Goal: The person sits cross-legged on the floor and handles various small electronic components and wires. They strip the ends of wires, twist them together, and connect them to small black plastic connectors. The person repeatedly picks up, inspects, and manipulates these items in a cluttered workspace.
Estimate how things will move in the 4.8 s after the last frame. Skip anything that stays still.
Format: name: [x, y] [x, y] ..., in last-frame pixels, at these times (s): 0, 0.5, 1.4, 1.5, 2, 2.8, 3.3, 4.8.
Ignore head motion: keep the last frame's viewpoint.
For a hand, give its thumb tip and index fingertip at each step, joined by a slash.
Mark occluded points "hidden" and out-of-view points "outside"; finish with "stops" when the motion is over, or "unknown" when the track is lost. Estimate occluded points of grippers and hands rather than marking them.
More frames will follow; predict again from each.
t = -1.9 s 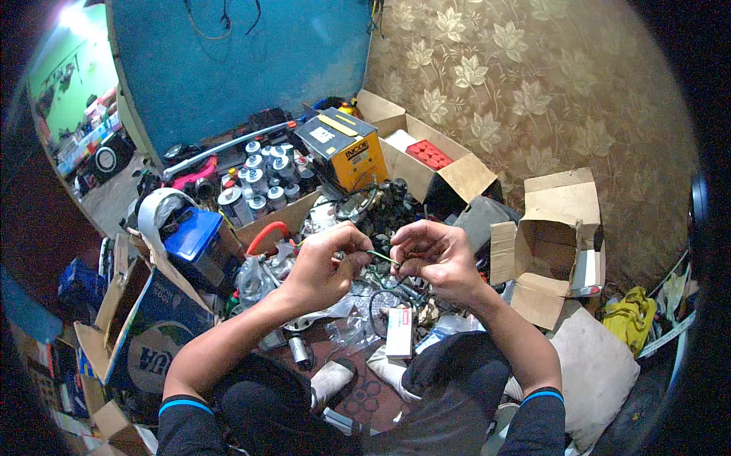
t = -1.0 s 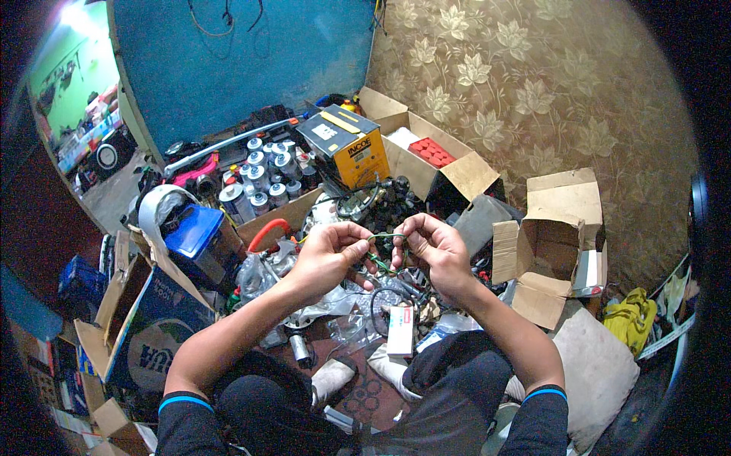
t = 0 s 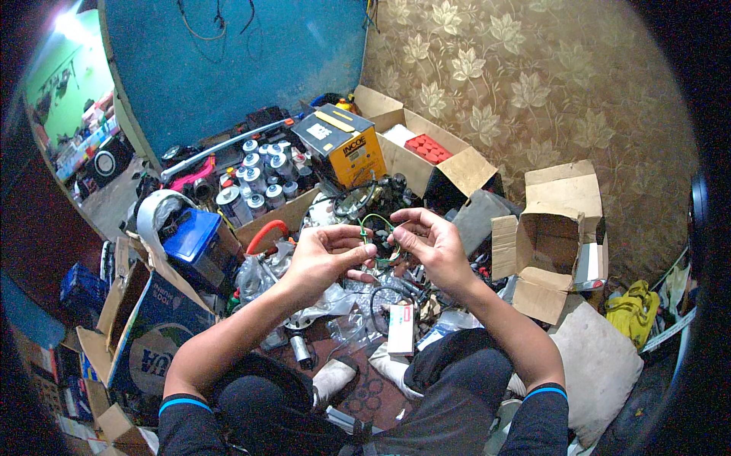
green wire with yellow stripe: [373, 215] [372, 222] [500, 379] [501, 383] hidden hidden hidden hidden
left hand: [372, 249]/[372, 237] [371, 251]/[370, 240] [360, 242]/[364, 243] [359, 243]/[362, 245] [332, 250]/[338, 247] [329, 278]/[333, 276] [340, 270]/[345, 268] [369, 242]/[368, 237]
right hand: [396, 235]/[393, 221] [396, 248]/[392, 240] [504, 392]/[506, 388] [504, 398]/[506, 394] [504, 445]/[513, 438] [401, 336]/[398, 329] [368, 333]/[364, 331] [394, 212]/[386, 207]

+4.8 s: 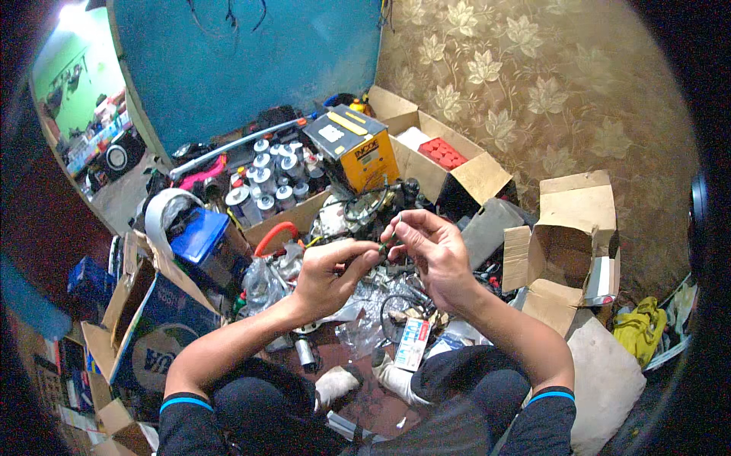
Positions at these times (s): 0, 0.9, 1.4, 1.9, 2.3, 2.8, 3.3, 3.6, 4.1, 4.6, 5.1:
teal green wire: [386, 244] [392, 255] [403, 271] [415, 254] [418, 254] [408, 239] [409, 234] [399, 247] [374, 259] [386, 250] [383, 253]
left hand: [374, 257]/[374, 250] [386, 279]/[384, 271] [361, 247]/[372, 236] [376, 265]/[379, 254] [369, 254]/[369, 250] [375, 257]/[376, 250] [368, 252]/[366, 250] [365, 253]/[363, 249] [356, 255]/[360, 251] [361, 260]/[365, 252] [366, 264]/[361, 253]
right hand: [401, 226]/[393, 220] [399, 253]/[401, 240] [402, 252]/[397, 248] [386, 273]/[386, 261] [381, 270]/[385, 260] [387, 256]/[392, 249] [387, 243]/[386, 233] [382, 249]/[378, 241] [373, 257]/[359, 265] [375, 251]/[367, 256] [383, 247]/[384, 237]

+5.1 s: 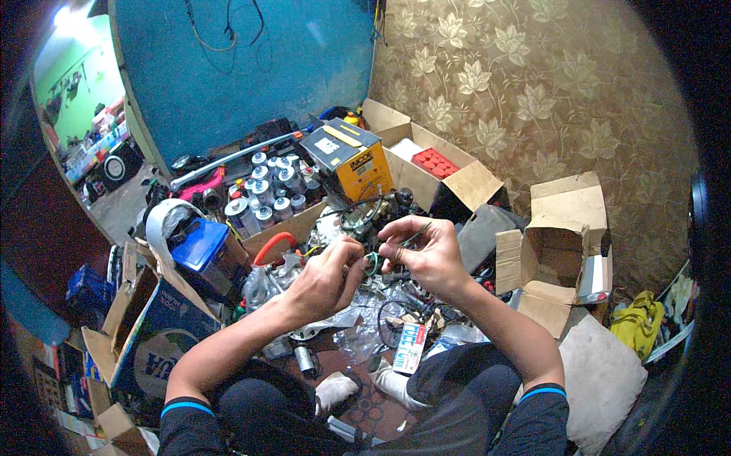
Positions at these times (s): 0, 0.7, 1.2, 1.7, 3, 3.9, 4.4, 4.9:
teal green wire: [379, 254] [379, 243] [372, 258] [357, 270] [368, 257] [381, 266] [373, 260] [376, 253]
left hand: [364, 265]/[359, 254] [355, 255]/[347, 254] [357, 257]/[349, 252] [357, 267]/[353, 259] [361, 257]/[369, 263] [362, 260]/[356, 263] [367, 259]/[362, 271] [371, 255]/[366, 265]
right hand: [379, 249]/[380, 240] [391, 238]/[397, 218] [375, 249]/[369, 244] [369, 261]/[365, 252] [376, 259]/[381, 252] [388, 262]/[374, 255] [371, 274]/[376, 267] [377, 264]/[384, 252]

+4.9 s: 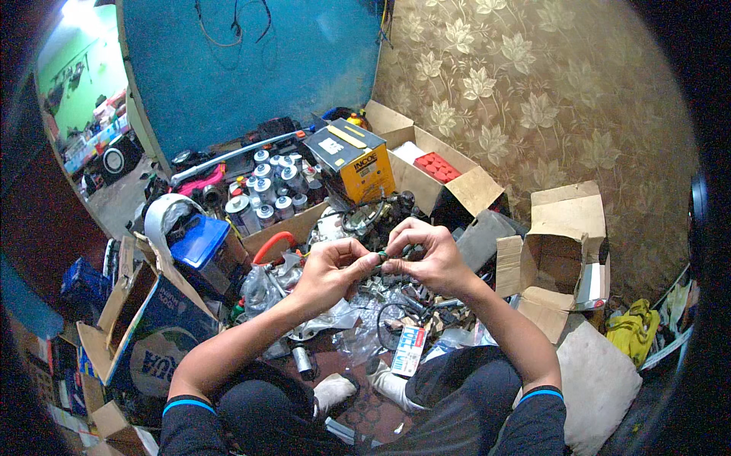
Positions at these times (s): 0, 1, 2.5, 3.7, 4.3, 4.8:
teal green wire: [383, 255] [382, 248] [378, 241] [378, 255] [379, 263] [381, 252]
left hand: [378, 258]/[372, 267] [379, 268]/[379, 261] [370, 251]/[374, 253] [366, 258]/[364, 261] [373, 266]/[358, 270] [377, 265]/[371, 266]
right hand: [384, 267]/[391, 255] [374, 257]/[391, 258] [383, 251]/[375, 249] [403, 251]/[398, 240] [392, 271]/[385, 253] [387, 262]/[392, 262]

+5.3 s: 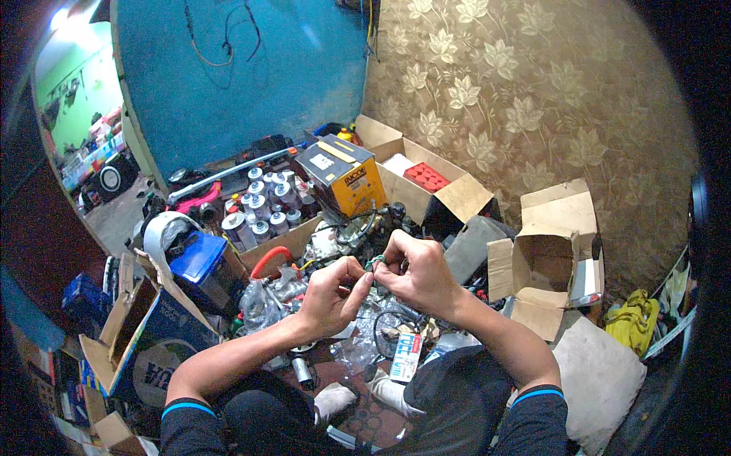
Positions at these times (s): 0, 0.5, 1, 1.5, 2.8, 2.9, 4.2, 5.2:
teal green wire: [373, 263] [369, 269] [354, 262] [349, 258] [377, 276] [376, 274] [374, 248] [374, 254]
left hand: [369, 277]/[361, 282] [367, 278]/[360, 284] [358, 281]/[349, 267] [340, 262]/[344, 271] [372, 274]/[365, 275] [370, 273]/[363, 274] [370, 264]/[372, 266] [370, 259]/[371, 260]
right hand: [378, 267]/[392, 259] [378, 268]/[371, 240] [364, 262]/[355, 241] [354, 276]/[357, 245] [399, 285]/[388, 262] [396, 284]/[388, 260] [376, 257]/[380, 244] [377, 266]/[378, 265]

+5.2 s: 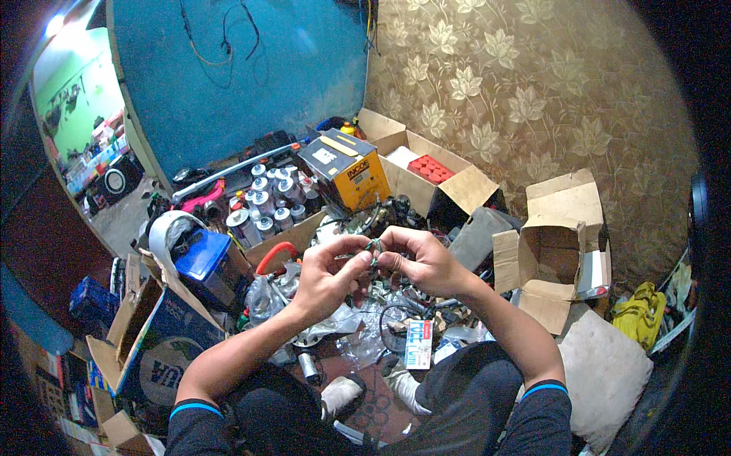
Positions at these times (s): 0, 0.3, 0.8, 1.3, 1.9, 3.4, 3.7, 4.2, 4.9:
teal green wire: [375, 247] [370, 260] [374, 251] [369, 259] [377, 259] [380, 261] [378, 261] [377, 254] [392, 254]
left hand: [371, 252]/[372, 253] [358, 248]/[351, 255] [374, 261]/[372, 242] [364, 251]/[358, 249] [375, 259]/[376, 255] [373, 256]/[376, 255] [371, 258]/[372, 257] [374, 257]/[378, 249] [381, 256]/[384, 247]
right hand: [378, 260]/[379, 259] [386, 263]/[387, 263] [389, 242]/[390, 238] [378, 259]/[376, 259] [384, 265]/[384, 255] [390, 266]/[382, 263] [388, 270]/[381, 263] [386, 264]/[381, 260] [399, 272]/[396, 258]

